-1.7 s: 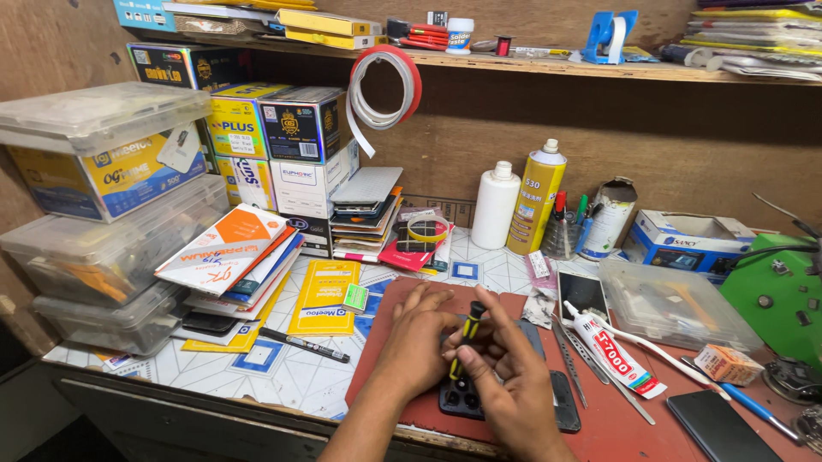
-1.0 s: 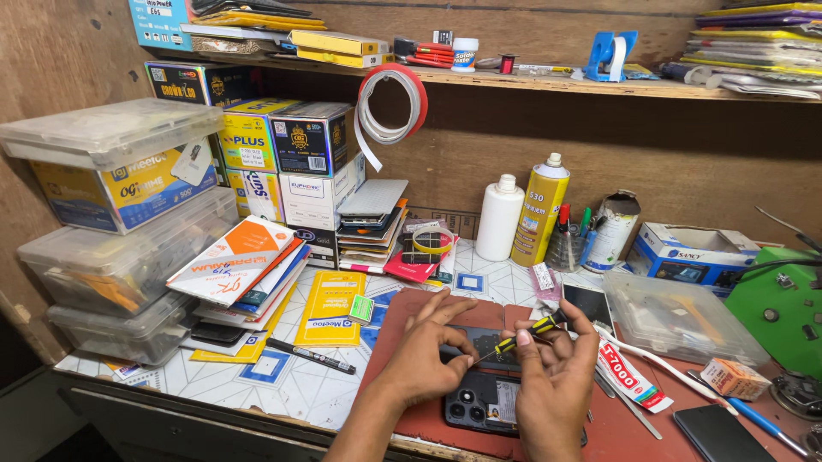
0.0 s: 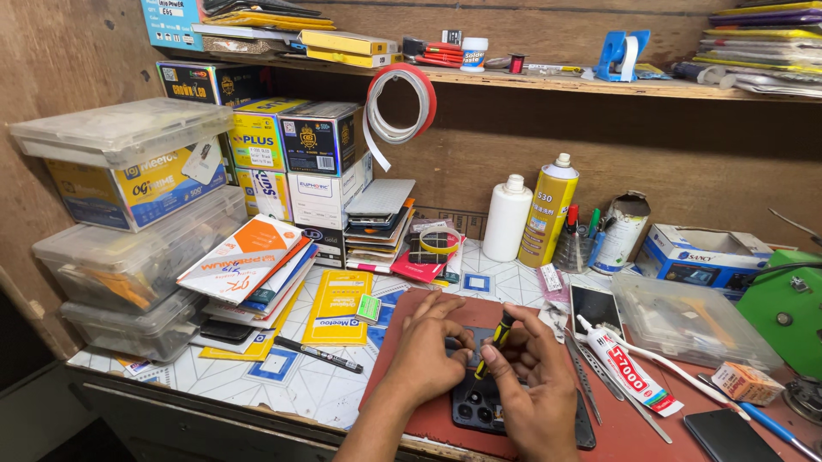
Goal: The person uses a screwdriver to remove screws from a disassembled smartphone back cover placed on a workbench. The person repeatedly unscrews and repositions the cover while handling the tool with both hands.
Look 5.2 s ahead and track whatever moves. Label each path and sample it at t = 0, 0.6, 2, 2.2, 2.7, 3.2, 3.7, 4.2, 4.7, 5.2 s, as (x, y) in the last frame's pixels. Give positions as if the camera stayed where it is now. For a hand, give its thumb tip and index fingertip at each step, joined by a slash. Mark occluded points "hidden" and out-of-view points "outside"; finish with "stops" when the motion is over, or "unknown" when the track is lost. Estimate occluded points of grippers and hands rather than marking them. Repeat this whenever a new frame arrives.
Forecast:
yellow and black screwdriver: (495, 345) (479, 347) (484, 343) (489, 338) (511, 333) (550, 336) (494, 340) (474, 348) (486, 346) (480, 344)
right hand: (486, 351)/(511, 308) (477, 359)/(487, 315) (483, 359)/(506, 302) (469, 355)/(494, 300) (506, 346)/(533, 298) (537, 340)/(581, 314) (483, 352)/(511, 306) (459, 369)/(474, 319) (483, 358)/(494, 306) (472, 361)/(491, 305)

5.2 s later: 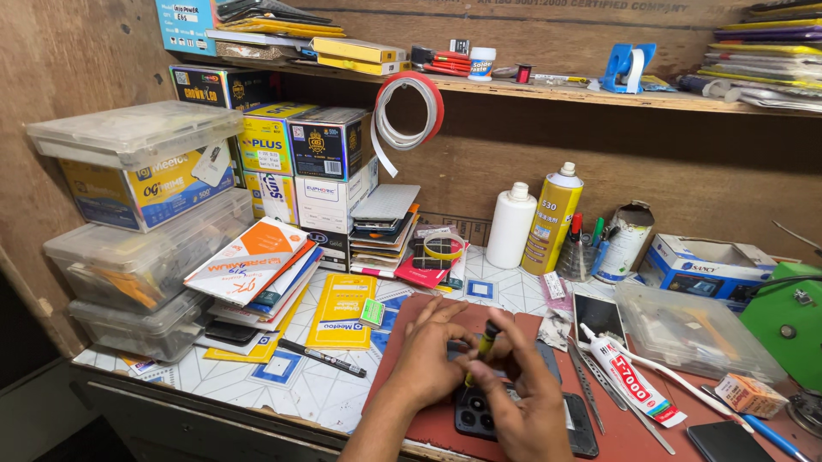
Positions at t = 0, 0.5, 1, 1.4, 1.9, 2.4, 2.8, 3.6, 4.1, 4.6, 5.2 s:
yellow and black screwdriver: (482, 349) (488, 349) (505, 340) (538, 337) (541, 338) (502, 346) (481, 348) (491, 346) (496, 342) (502, 342) (546, 342)
left hand: (469, 365)/(475, 354) (472, 367)/(476, 352) (459, 359)/(474, 356) (474, 376)/(481, 373) (481, 379)/(482, 373) (469, 360)/(477, 357) (470, 359)/(475, 350) (475, 361)/(473, 349) (474, 362)/(475, 351) (479, 363)/(475, 351) (486, 385)/(482, 378)
right hand: (473, 366)/(493, 311) (471, 363)/(496, 314) (493, 353)/(526, 299) (525, 342)/(570, 300) (527, 342)/(576, 305) (491, 357)/(518, 308) (476, 364)/(488, 313) (478, 355)/(500, 306) (487, 354)/(507, 308) (499, 358)/(524, 303) (539, 350)/(583, 319)

